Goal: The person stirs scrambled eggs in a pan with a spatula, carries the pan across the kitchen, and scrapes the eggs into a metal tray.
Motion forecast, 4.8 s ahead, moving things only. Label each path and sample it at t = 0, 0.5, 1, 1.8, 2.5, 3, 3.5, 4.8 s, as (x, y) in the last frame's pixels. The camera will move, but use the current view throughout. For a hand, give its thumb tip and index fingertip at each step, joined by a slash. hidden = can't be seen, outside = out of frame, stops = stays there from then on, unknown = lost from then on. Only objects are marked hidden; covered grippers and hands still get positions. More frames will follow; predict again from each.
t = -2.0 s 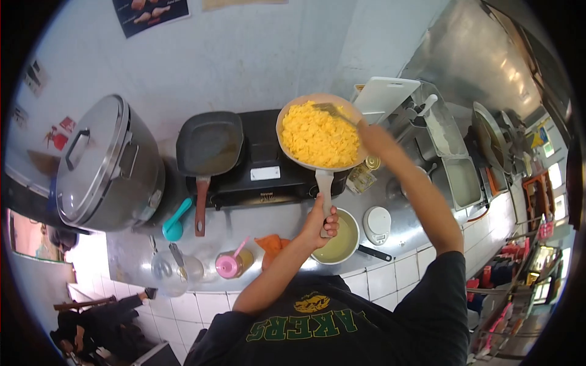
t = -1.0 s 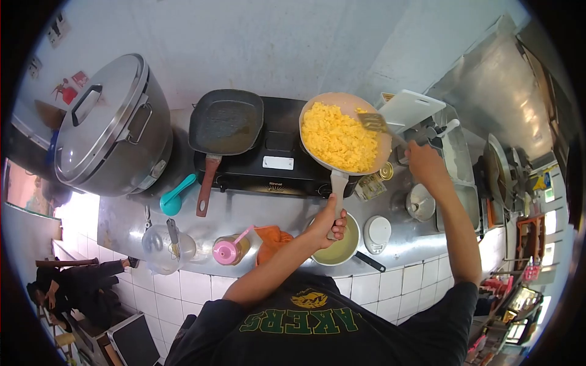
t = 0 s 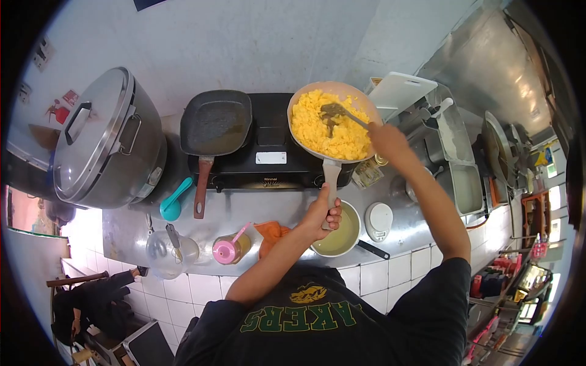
gray slotted spatula: (353, 117) (352, 131) (386, 134) (365, 141) (385, 122) (368, 122) (372, 137) (376, 108)
right hand: (375, 137)/(376, 130) (376, 148)/(378, 144) (399, 139)/(405, 145) (390, 171)/(391, 158) (417, 136)/(415, 127) (390, 132)/(390, 128) (394, 152)/(397, 148) (396, 124)/(399, 121)

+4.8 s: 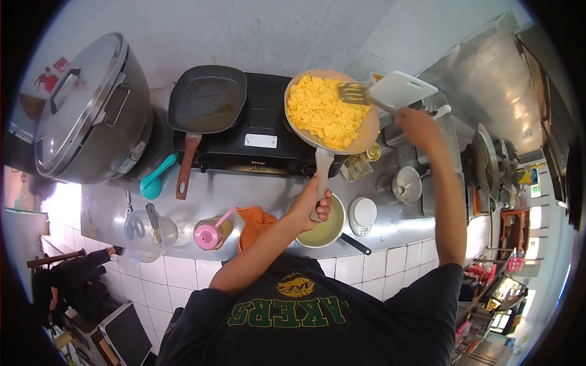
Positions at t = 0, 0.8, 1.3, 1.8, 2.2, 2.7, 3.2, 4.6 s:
gray slotted spatula: (377, 103) (366, 108) (380, 105) (355, 136) (370, 103) (358, 132) (380, 104) (351, 148)
left hand: (318, 173)/(326, 195) (316, 174)/(325, 195) (318, 173)/(325, 196) (319, 172)/(324, 195) (318, 174)/(325, 197) (318, 174)/(325, 195) (313, 173)/(324, 192) (332, 181)/(330, 194)
right hand: (396, 123)/(399, 120) (386, 113)/(389, 116) (406, 116)/(402, 109) (376, 160)/(374, 140) (393, 112)/(388, 105) (385, 145)/(381, 138) (394, 120)/(396, 119) (358, 175)/(361, 166)

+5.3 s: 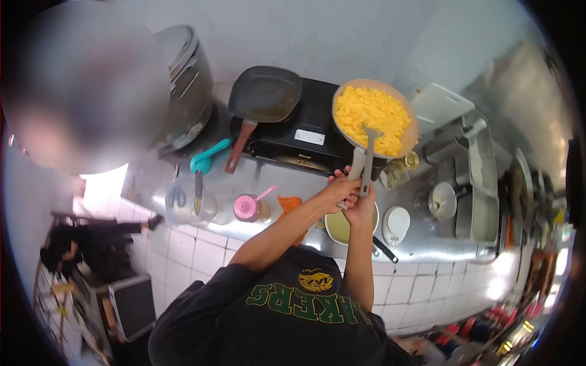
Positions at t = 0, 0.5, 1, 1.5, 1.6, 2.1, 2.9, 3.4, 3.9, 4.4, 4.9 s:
beige frying pan: (375, 119) (379, 157) (443, 283) (433, 364) outside (477, 353) (524, 304) (532, 297) (535, 297) (534, 302) (532, 304)
gray slotted spatula: (369, 159) (344, 202) (396, 299) (417, 361) (422, 362) (471, 348) (520, 304) (531, 293) (534, 293) (535, 296) (534, 298)
scrambled eggs: (372, 119) (376, 155) (443, 282) (433, 363) (435, 365) (478, 352) (525, 304) (532, 297) (535, 297) (535, 301) (532, 304)
left hand: (362, 182)/(362, 187) (322, 238)/(324, 235) (358, 312)/(360, 310) (406, 359)/(404, 358) (415, 360)/(413, 359) (469, 346)/(468, 345) (518, 305)/(517, 305) (529, 293)/(528, 293) (533, 289)/(533, 290) (535, 293)/(535, 292) (536, 294)/(536, 293)
right hand: (366, 177)/(350, 174) (327, 227)/(314, 219) (378, 313)/(373, 306) (418, 354)/(415, 353) (425, 354)/(422, 353) (475, 342)/(473, 340) (522, 301)/(520, 299) (533, 289)/(532, 288) (537, 289)/(536, 288) (537, 292)/(537, 290) (535, 296)/(534, 295)

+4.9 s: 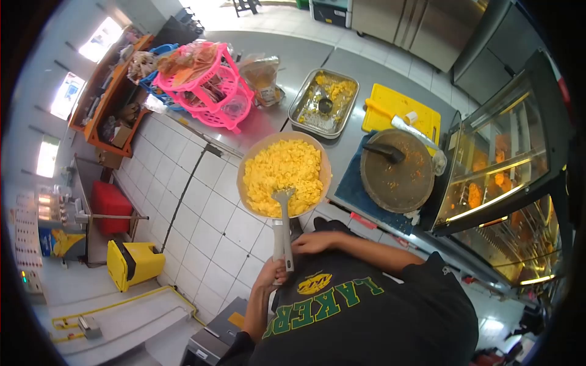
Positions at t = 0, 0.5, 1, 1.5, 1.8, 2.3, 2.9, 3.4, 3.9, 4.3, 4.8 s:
beige frying pan: (285, 175) (264, 163) (256, 158) (254, 152) (253, 149) (261, 156) (260, 150) (258, 148) (300, 101) (319, 98) (313, 91)
gray slotted spatula: (286, 228) (252, 211) (238, 202) (234, 192) (232, 190) (227, 190) (223, 184) (221, 181) (324, 84) (360, 98) (357, 90)
scrambled eggs: (283, 177) (263, 162) (255, 157) (252, 151) (252, 149) (259, 155) (259, 146) (256, 145) (295, 100) (317, 97) (313, 91)
rectangular metal tray: (324, 103) (324, 103) (324, 103) (324, 103) (324, 103) (330, 114) (333, 119) stops
small metal measuring scoop: (325, 106) (317, 103) (367, 127) (414, 155) stops
left hand: (284, 261)/(283, 259) (232, 229)/(239, 235) (195, 214)/(218, 215) (200, 208)/(212, 205) (191, 205)/(200, 209) (181, 198)/(192, 205) (175, 186)/(185, 194) (159, 180)/(171, 190) (186, 93)/(197, 108) (216, 78)/(227, 91) (216, 73)/(227, 86)
right hand: (293, 251)/(296, 254) (315, 104)/(317, 92) (389, 129)/(406, 117) (234, 209)/(219, 196) (276, 130)/(277, 117) (355, 117)/(357, 105) (253, 185)/(238, 157) (219, 196)/(212, 190) (318, 93)/(312, 82) (387, 92)/(371, 103) (382, 105)/(379, 102)

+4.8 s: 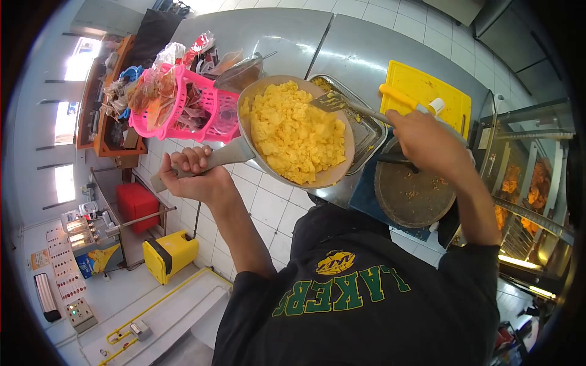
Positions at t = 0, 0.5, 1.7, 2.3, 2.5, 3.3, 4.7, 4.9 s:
beige frying pan: (296, 132) (299, 131) (313, 130) (318, 125) (316, 125) (310, 127) (300, 131) (306, 134)
gray slotted spatula: (363, 110) (362, 124) (352, 132) (350, 161) (351, 150) (365, 127) (332, 165) (317, 153)
scrambled eggs: (296, 132) (300, 130) (331, 127) (336, 119) (331, 116) (322, 117) (331, 114) (336, 116)
left hand: (164, 157)/(182, 168) (166, 130)/(188, 147) (194, 91)/(212, 118) (192, 89)/(208, 117) (190, 93)/(207, 120) (175, 99)/(191, 126) (163, 103)/(174, 129) (171, 103)/(182, 129)
right hand: (398, 135)/(395, 125) (392, 147)/(388, 133) (395, 149)/(392, 136) (383, 162)/(381, 158) (385, 146)/(384, 142) (397, 119)/(396, 119) (379, 167)/(361, 155) (364, 168)/(347, 153)

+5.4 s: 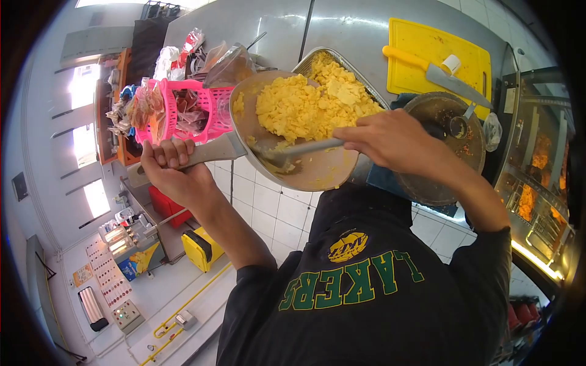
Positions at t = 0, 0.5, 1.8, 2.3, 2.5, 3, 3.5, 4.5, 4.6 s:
beige frying pan: (293, 131) (298, 133) (290, 132) (274, 138) (276, 138) (266, 142) (264, 138) (279, 117) (284, 116)
gray slotted spatula: (309, 147) (307, 113) (329, 126) (319, 128) (326, 129) (326, 127) (334, 122) (347, 106) (340, 120)
scrambled eggs: (313, 104) (322, 103) (322, 99) (310, 105) (313, 104) (307, 106) (309, 105) (334, 101) (334, 99)
left hand: (145, 144)/(160, 164) (148, 144)/(164, 166) (137, 139)/(157, 161) (126, 132)/(146, 152) (124, 131)/(144, 152) (114, 129)/(145, 150) (111, 112)/(149, 137) (164, 0)/(196, 29) (159, 8)/(190, 37)
right hand: (360, 149)/(357, 144) (335, 123)/(337, 123) (367, 133)/(363, 124) (360, 134)/(357, 125) (367, 134)/(364, 126) (368, 127)/(365, 122) (376, 122)/(372, 117) (388, 115)/(385, 110) (385, 127)/(382, 122)

